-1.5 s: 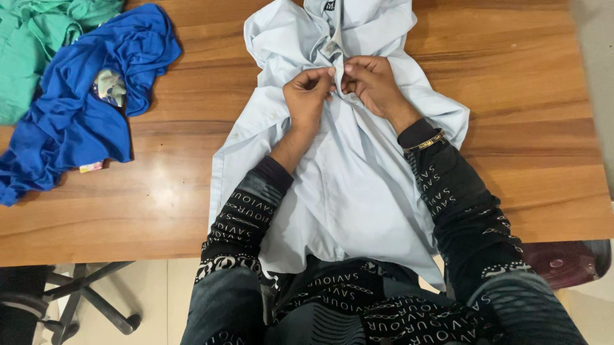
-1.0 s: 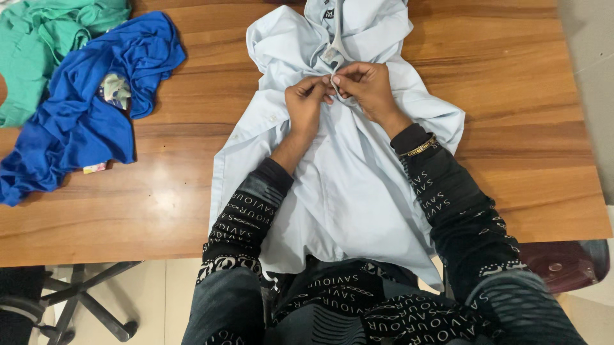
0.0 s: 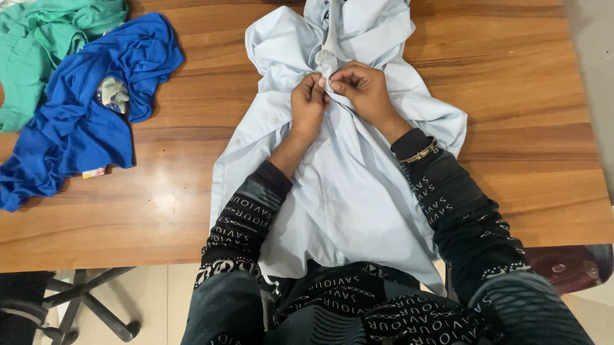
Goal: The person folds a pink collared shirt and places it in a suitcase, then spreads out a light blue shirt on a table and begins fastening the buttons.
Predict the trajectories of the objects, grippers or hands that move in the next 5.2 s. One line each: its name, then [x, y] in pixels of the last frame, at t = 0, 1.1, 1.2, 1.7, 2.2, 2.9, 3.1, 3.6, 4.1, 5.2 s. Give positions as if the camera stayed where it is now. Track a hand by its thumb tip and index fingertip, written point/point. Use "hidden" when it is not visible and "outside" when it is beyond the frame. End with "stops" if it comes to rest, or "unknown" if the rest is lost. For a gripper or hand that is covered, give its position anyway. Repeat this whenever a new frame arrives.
left hand: [324, 78]/[331, 84] [327, 81]/[329, 87] [326, 81]/[331, 86] [327, 81]/[331, 89] [331, 80]/[333, 83] [312, 73]/[320, 76] [312, 78]/[315, 70] [304, 108]/[305, 95] [309, 129]/[302, 127] [314, 83]/[311, 86]
right hand: [331, 86]/[333, 81] [337, 81]/[335, 79] [336, 82]/[334, 78] [333, 85]/[334, 79] [337, 85]/[336, 78] [339, 84]/[341, 81] [358, 101]/[362, 90] [382, 86]/[386, 81] [366, 116]/[371, 114] [332, 79]/[338, 81]

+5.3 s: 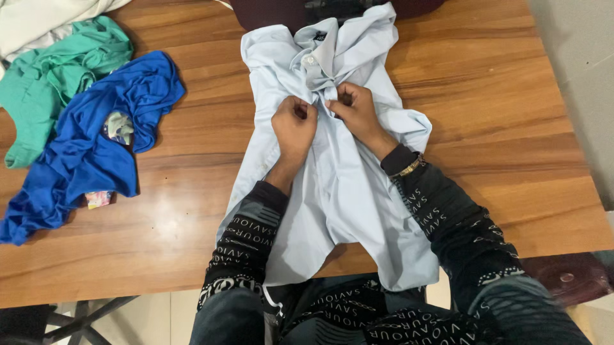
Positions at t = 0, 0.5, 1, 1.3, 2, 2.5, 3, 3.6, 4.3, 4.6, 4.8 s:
left hand: [310, 103]/[305, 105] [324, 114]/[323, 115] [321, 115]/[321, 114] [322, 116]/[322, 115] [321, 115]/[322, 115] [326, 117]/[324, 117] [317, 113]/[318, 116] [320, 111]/[321, 118] [312, 133]/[304, 123] [275, 154]/[280, 136] [273, 159]/[278, 149]
right hand: [326, 102]/[334, 104] [328, 116]/[331, 119] [331, 113]/[328, 117] [331, 114]/[329, 118] [330, 119]/[326, 118] [329, 120]/[330, 117] [324, 118]/[326, 118] [328, 115]/[332, 115] [356, 122]/[366, 115] [367, 116]/[379, 111] [362, 135]/[372, 133]

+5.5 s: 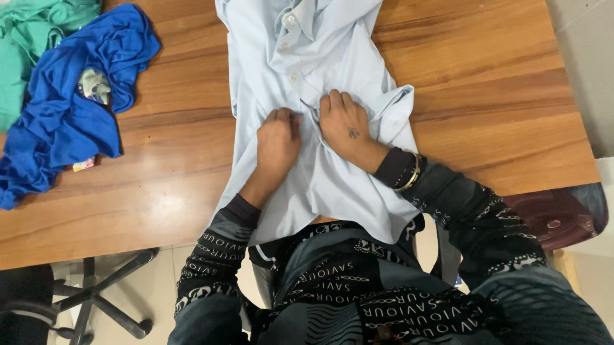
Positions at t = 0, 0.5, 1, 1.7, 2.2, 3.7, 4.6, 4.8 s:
left hand: [297, 119]/[292, 118] [300, 89]/[292, 88] [292, 95]/[292, 90] [302, 91]/[305, 88] [308, 76]/[308, 72] [304, 75]/[304, 69] [310, 79]/[309, 75] [309, 76]/[301, 72]
right hand: [328, 113]/[329, 109] [320, 75]/[326, 75] [323, 77]/[324, 81] [303, 96]/[306, 95] [311, 75]/[320, 75] [311, 77]/[313, 77] [315, 79]/[315, 76] [313, 83]/[316, 80]

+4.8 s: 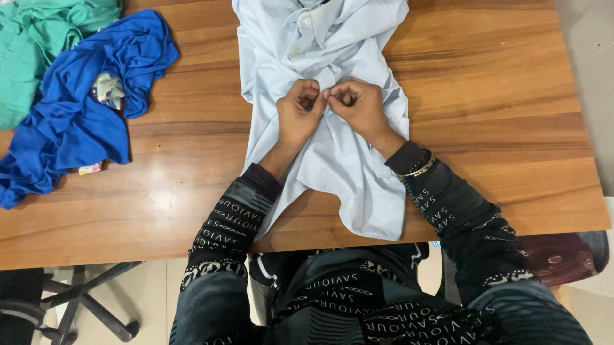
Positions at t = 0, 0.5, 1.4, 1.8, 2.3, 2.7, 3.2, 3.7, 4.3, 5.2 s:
light blue collared shirt: [328, 117] [329, 117] [330, 116] [336, 119] [338, 122] [336, 118] [328, 100] [326, 92] [326, 96] [323, 99]
left hand: [326, 91]/[318, 87] [317, 88]/[306, 86] [320, 86]/[310, 81] [319, 94]/[308, 91] [318, 136]/[313, 132] [316, 141]/[311, 137] [318, 108]/[311, 105] [299, 93]/[296, 86] [330, 111]/[328, 111] [324, 116]/[325, 114]
right hand: [329, 98]/[332, 95] [327, 95]/[329, 92] [335, 94]/[343, 93] [393, 92]/[397, 85] [388, 111]/[394, 107] [365, 131]/[369, 131] [341, 99]/[346, 98] [356, 78]/[363, 76] [345, 103]/[343, 110] [340, 113]/[333, 117]

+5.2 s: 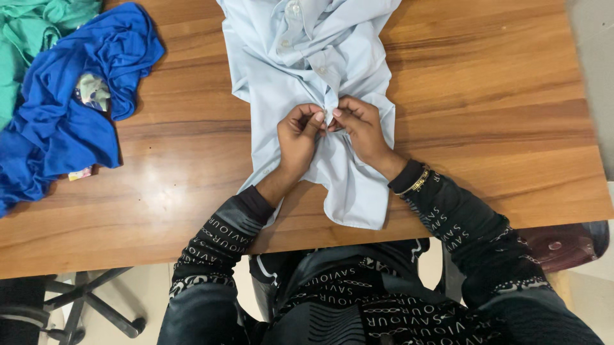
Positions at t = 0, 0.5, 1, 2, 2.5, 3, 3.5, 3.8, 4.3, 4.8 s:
light blue collared shirt: [319, 96] [318, 96] [317, 94] [319, 94] [319, 94] [319, 95] [320, 95] [321, 97] [319, 103] [327, 108]
left hand: [321, 114]/[322, 112] [319, 111]/[318, 113] [321, 113]/[323, 110] [324, 110]/[324, 109] [322, 111]/[320, 109] [321, 113]/[302, 104] [319, 110]/[303, 101] [314, 106]/[302, 99] [294, 146]/[285, 134] [236, 127]/[237, 114]
right hand: [337, 110]/[330, 114] [331, 117]/[327, 114] [327, 117]/[329, 115] [325, 118]/[331, 111] [323, 118]/[329, 112] [327, 114]/[326, 111] [331, 110]/[339, 108] [348, 101]/[352, 101] [375, 109]/[384, 103] [409, 85]/[432, 84]

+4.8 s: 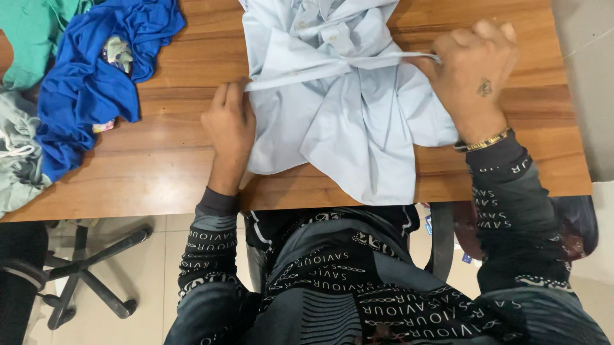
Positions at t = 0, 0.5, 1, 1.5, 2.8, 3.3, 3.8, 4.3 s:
light blue collared shirt: [336, 79] [344, 92] [357, 110] [365, 112] [352, 105] [347, 94] [345, 96] [342, 97]
left hand: [243, 93]/[246, 79] [262, 174]/[267, 157] [292, 187]/[291, 179] [323, 158]/[320, 143] [332, 138]/[326, 136] [346, 134]/[344, 136] stops
right hand: [418, 60]/[441, 59] [451, 136]/[438, 132] [439, 162]/[443, 141] [478, 154]/[495, 147] [397, 142]/[395, 137] [366, 135]/[364, 137] [373, 131]/[372, 123] [373, 133]/[373, 129]

